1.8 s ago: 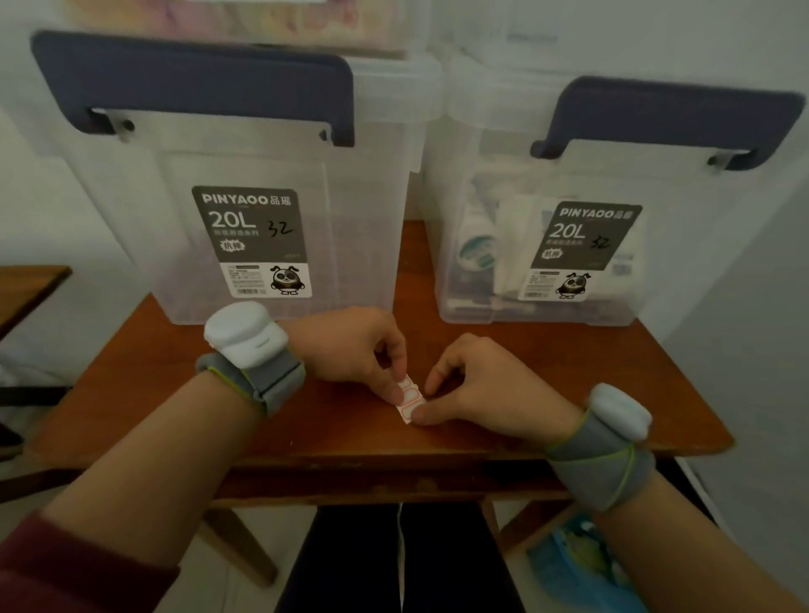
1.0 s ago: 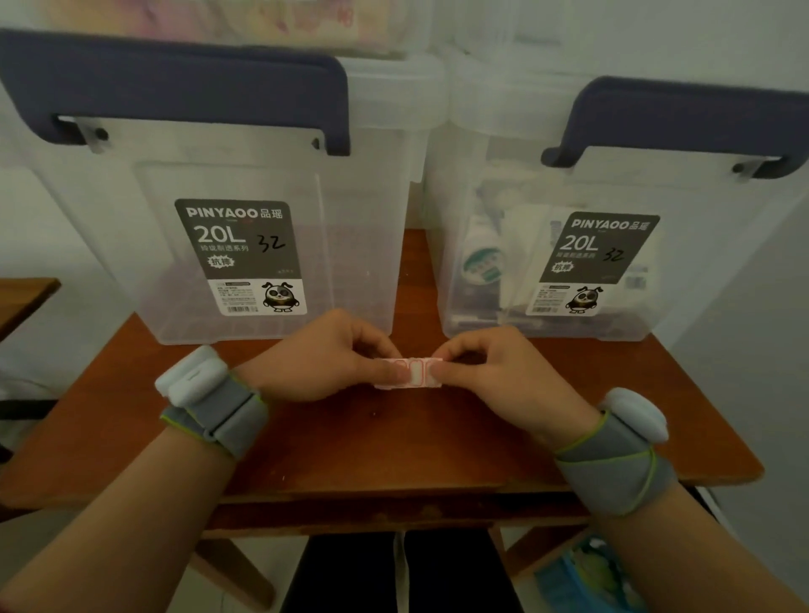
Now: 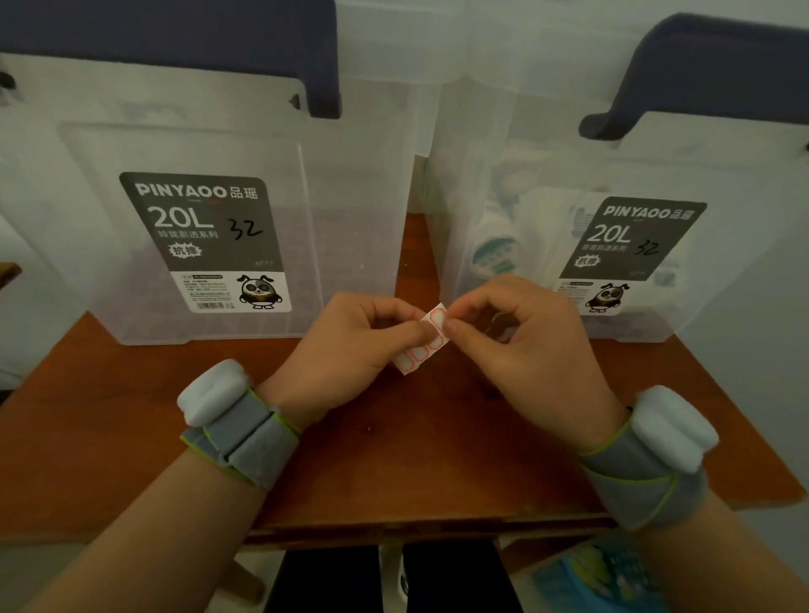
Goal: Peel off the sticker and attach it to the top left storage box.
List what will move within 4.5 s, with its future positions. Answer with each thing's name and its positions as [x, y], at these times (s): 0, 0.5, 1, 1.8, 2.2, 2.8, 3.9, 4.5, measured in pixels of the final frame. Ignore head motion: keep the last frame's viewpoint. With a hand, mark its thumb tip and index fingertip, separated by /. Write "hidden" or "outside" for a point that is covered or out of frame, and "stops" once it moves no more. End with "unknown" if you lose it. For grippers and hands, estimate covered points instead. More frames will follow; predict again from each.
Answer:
sticker strip with yellow backing: [421, 340] [422, 346] [422, 352] stops
red-bordered white sticker: [437, 317] [432, 322] [431, 325] [431, 329] [431, 330] stops
right hand: [445, 318]/[446, 317] [445, 324]/[440, 333] [442, 326]/[445, 340] [444, 332]/[445, 342] [443, 334]/[445, 344] [444, 329]/[443, 346] [440, 328]/[445, 343] [444, 329]/[438, 342]

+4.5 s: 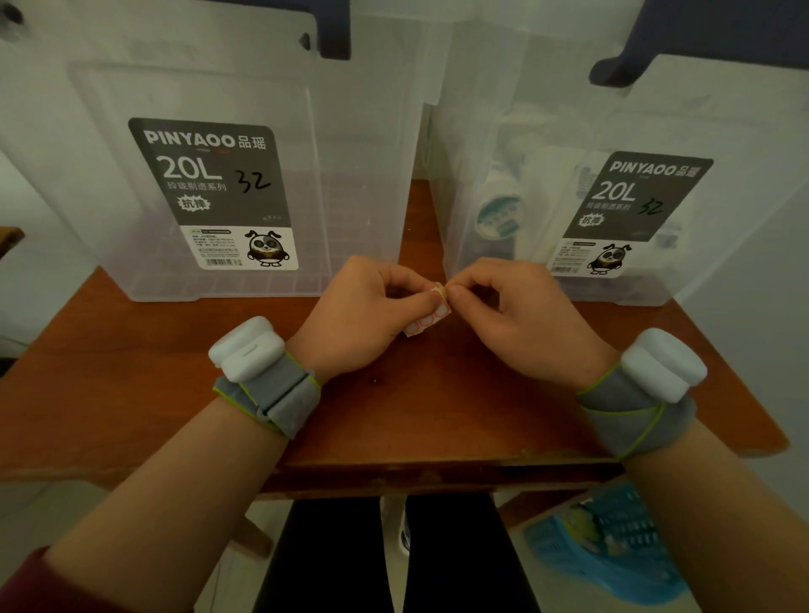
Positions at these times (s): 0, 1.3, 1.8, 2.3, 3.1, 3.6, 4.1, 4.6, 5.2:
sticker strip with yellow backing: [427, 317] [400, 343] stops
red-bordered white sticker: [441, 291] [444, 241] [429, 140] outside outside outside outside outside outside
left hand: [439, 291]/[447, 296] [434, 256]/[448, 279] [401, 125]/[415, 156] outside outside outside outside outside outside
right hand: [448, 286]/[442, 300] [454, 241]/[444, 241] [450, 131]/[440, 160] outside outside outside outside outside outside

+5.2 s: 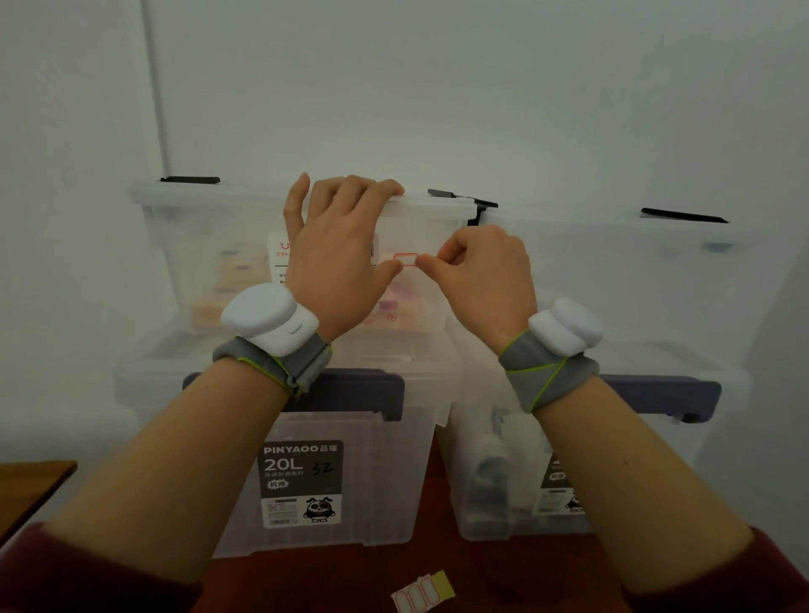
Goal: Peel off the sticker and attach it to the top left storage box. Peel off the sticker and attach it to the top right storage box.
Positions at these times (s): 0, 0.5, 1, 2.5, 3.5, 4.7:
sticker strip with yellow backing: [422, 593] [422, 593] [422, 593] [445, 553] stops
red-bordered white sticker: [429, 590] [429, 590] [429, 590] [452, 551] stops
left hand: [406, 255]/[396, 187] [393, 263]/[390, 184] [420, 390]/[426, 383] [447, 556]/[449, 555] [456, 539]/[464, 542] [456, 540]/[462, 546]
right hand: [418, 248]/[436, 264] [429, 261]/[442, 275] [464, 405]/[466, 403] [460, 540]/[459, 528] [460, 541]/[460, 545] [458, 539]/[461, 549]

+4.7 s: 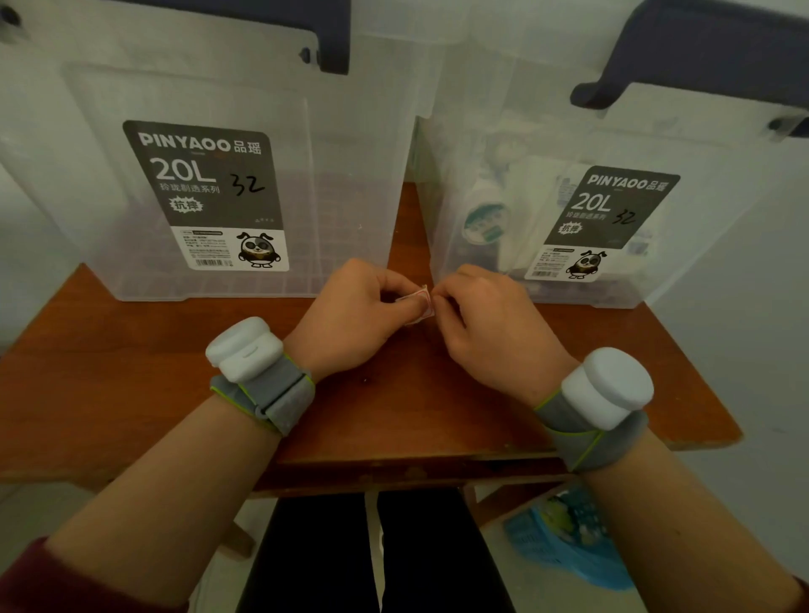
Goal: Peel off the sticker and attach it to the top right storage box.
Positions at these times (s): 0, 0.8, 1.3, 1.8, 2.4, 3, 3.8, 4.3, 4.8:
sticker strip with yellow backing: [418, 307] [418, 309] [418, 310] [420, 311] [421, 311] [418, 310] [423, 307] [441, 338] [450, 339]
red-bordered white sticker: [425, 301] [425, 303] [425, 304] [427, 305] [428, 305] [427, 303] [446, 296] [465, 288] [535, 220]
left hand: [431, 291]/[438, 299] [434, 292]/[441, 302] [434, 293]/[442, 305] [436, 295]/[443, 305] [438, 296]/[444, 307] [438, 292]/[445, 303] [428, 297]/[434, 304] [440, 331]/[436, 315] [487, 225]/[490, 257]
right hand: [433, 292]/[436, 304] [436, 293]/[440, 312] [434, 294]/[441, 312] [438, 296]/[443, 313] [441, 297]/[440, 313] [436, 301]/[432, 310] [455, 292]/[450, 306] [473, 281]/[469, 297] [524, 225]/[523, 239]

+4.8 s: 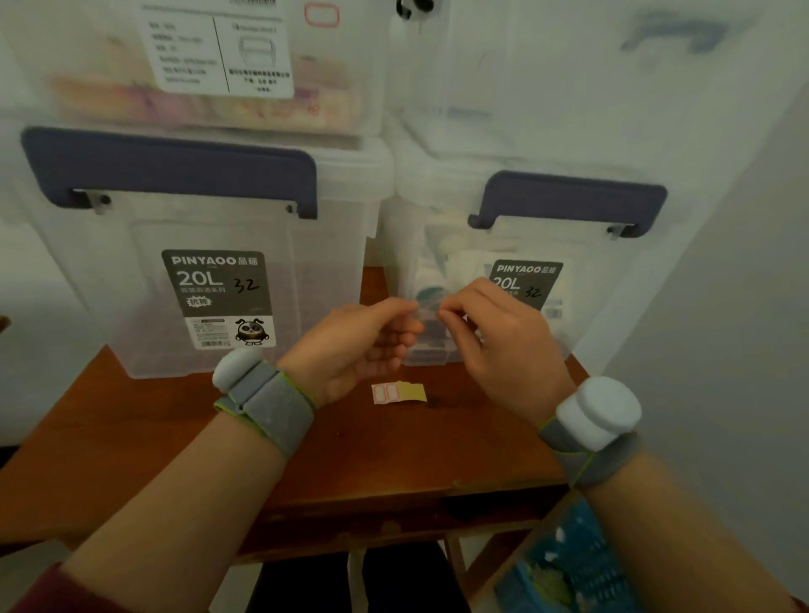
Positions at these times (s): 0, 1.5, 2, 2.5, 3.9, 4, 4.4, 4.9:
red-bordered white sticker: [430, 310] [591, 60] [556, 42] [551, 45] stops
left hand: [421, 306]/[424, 329] outside [539, 18]/outside [551, 25]/outside [543, 22]/outside [558, 26]/outside [545, 12]/outside [538, 36]/outside
right hand: [445, 306]/[447, 316] [605, 56]/[600, 62] [571, 42]/[567, 40] [561, 43]/[563, 35] [566, 38]/[573, 67] [571, 25]/[576, 64] [569, 27]/[574, 65] [569, 36]/[575, 62]

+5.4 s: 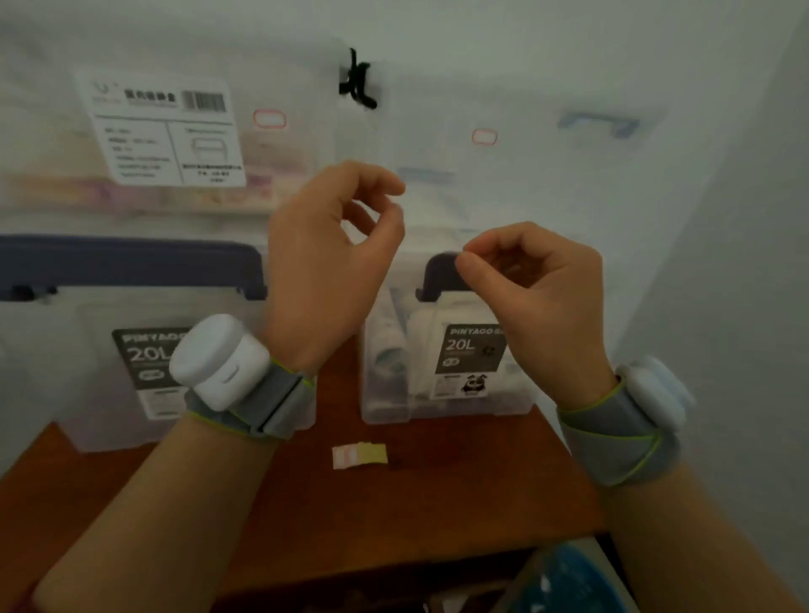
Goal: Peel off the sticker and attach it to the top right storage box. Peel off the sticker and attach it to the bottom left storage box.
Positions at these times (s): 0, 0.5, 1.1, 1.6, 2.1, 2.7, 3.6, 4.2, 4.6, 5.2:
sticker strip with yellow backing: [359, 455] [364, 455] [356, 463] [366, 440] [357, 435] [355, 437] [355, 441] stops
left hand: [392, 198]/[402, 182] [352, 456]/[347, 427] [357, 475]/[346, 452] [352, 441]/[357, 440] [351, 432]/[358, 436] stops
right hand: [464, 253]/[466, 251] [380, 441]/[374, 428] [365, 456]/[361, 443] [368, 427]/[363, 425] [361, 431]/[365, 431] [359, 427]/[356, 436] stops

